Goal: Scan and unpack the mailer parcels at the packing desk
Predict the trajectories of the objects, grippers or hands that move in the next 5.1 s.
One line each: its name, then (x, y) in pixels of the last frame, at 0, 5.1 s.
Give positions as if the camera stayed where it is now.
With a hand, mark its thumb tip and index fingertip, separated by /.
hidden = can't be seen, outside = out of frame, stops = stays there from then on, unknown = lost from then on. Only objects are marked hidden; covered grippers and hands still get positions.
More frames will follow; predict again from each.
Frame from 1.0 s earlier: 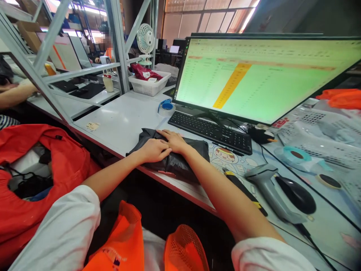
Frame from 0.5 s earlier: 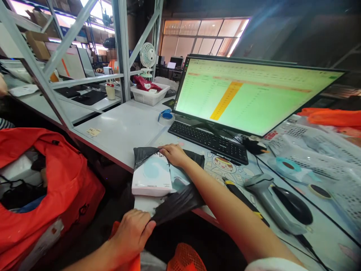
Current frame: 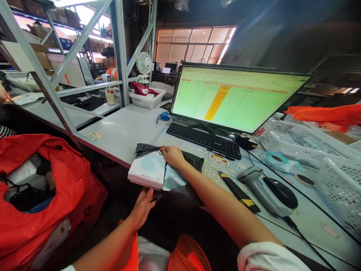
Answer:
white and light blue Sbeauty box: (148, 169) (153, 125)
left hand: (152, 188)/(156, 184) (148, 131)/(141, 132)
right hand: (161, 147)/(161, 151) (265, 191)/(275, 185)

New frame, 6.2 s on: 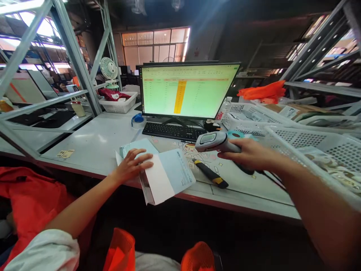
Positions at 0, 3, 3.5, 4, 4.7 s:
white and light blue Sbeauty box: (168, 175) (190, 195) (196, 165) (180, 146) (136, 150)
crumpled light blue box: (135, 150) (135, 150) (135, 150) (119, 152) (173, 140)
gray handheld barcode scanner: (217, 143) (194, 164) stops
left hand: (143, 164)/(151, 164) (174, 201)/(176, 180) (147, 155)/(150, 144) (104, 151)/(104, 157) (160, 159)/(154, 142)

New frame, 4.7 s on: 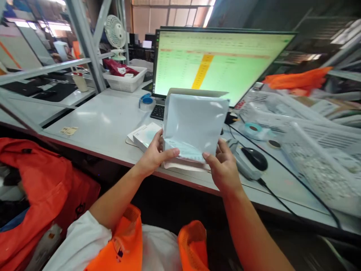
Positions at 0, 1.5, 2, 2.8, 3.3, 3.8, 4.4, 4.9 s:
white and light blue Sbeauty box: (147, 136) (147, 136) (147, 136) (147, 136) (156, 137) (144, 136) (127, 136) (127, 136)
crumpled light blue box: (195, 128) (180, 121) (191, 124) (229, 169) hidden hidden hidden hidden
gray handheld barcode scanner: (244, 162) (235, 152) (232, 153) (245, 159) stops
left hand: (181, 149)/(170, 128) (179, 153)/(162, 129) (188, 158)/(165, 124) (203, 184)/(193, 146) (156, 143)/(155, 131) (146, 147)/(144, 137) (171, 141)/(172, 130) (214, 128)/(216, 124)
right hand: (202, 151)/(209, 132) (230, 159)/(238, 152) (229, 159)/(237, 152) (233, 188)/(217, 166) unknown

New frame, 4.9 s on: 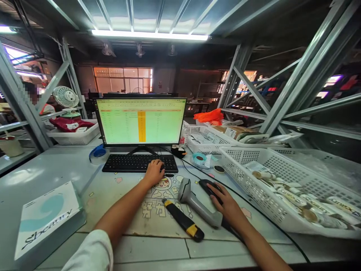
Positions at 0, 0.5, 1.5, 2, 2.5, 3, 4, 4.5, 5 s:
white and light blue Sbeauty box: (50, 220) (50, 220) (63, 211) (69, 207) (108, 209) (108, 241) (104, 217) (54, 202) (43, 212)
round clear zip pouch with pink pads: hidden hidden hidden hidden (107, 208) (119, 244) (148, 211) (159, 193) (129, 230)
right hand: (210, 194)/(206, 183) (209, 194)/(205, 184) (208, 197)/(203, 186) (208, 196)/(204, 185) (216, 204)/(211, 176) unknown

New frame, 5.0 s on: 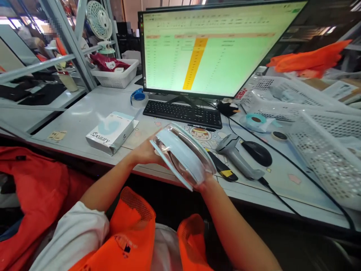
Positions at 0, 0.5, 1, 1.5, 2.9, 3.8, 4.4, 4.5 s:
round clear zip pouch with pink pads: (183, 156) (169, 139) (166, 140) (172, 144) (192, 186) (165, 149) stops
small bottle with white cap: hidden hidden hidden hidden hidden (163, 158) (201, 143) (208, 138)
left hand: (175, 167)/(179, 142) (161, 133)/(160, 131) (153, 133)/(166, 133) (156, 137)/(171, 138) (178, 160)/(180, 153) (162, 138)/(160, 138) (163, 146)/(161, 136) (163, 148)/(160, 137)
right hand: (171, 155)/(166, 156) (190, 154)/(191, 144) (181, 158)/(180, 147) (192, 154)/(186, 151) (189, 146)/(189, 148) (174, 160)/(174, 158) (203, 141)/(199, 141) (207, 136)/(208, 137)

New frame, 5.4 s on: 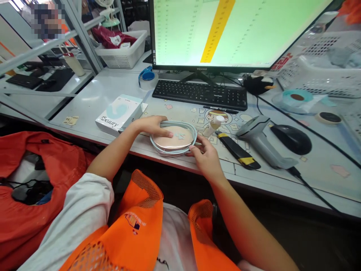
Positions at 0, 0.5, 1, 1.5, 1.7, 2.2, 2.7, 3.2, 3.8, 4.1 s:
round clear zip pouch with pink pads: (174, 138) (164, 123) (163, 127) (161, 126) (175, 136) (177, 147) (173, 139) (174, 138) (167, 148) (169, 146)
left hand: (170, 135)/(168, 126) (154, 123)/(159, 122) (150, 129)/(160, 130) (144, 137)/(156, 128) (163, 162)/(145, 126) (168, 156)/(155, 134) (173, 145)/(165, 122) (175, 154)/(175, 132) (151, 159)/(147, 146) (164, 159)/(161, 136)
right hand: (188, 144)/(191, 134) (187, 139)/(185, 133) (174, 152)/(174, 146) (182, 158)/(180, 157) (209, 148)/(210, 142) (208, 161)/(204, 145) (171, 149)/(168, 145) (174, 145)/(175, 151) (198, 143)/(198, 149) (189, 147)/(188, 153)

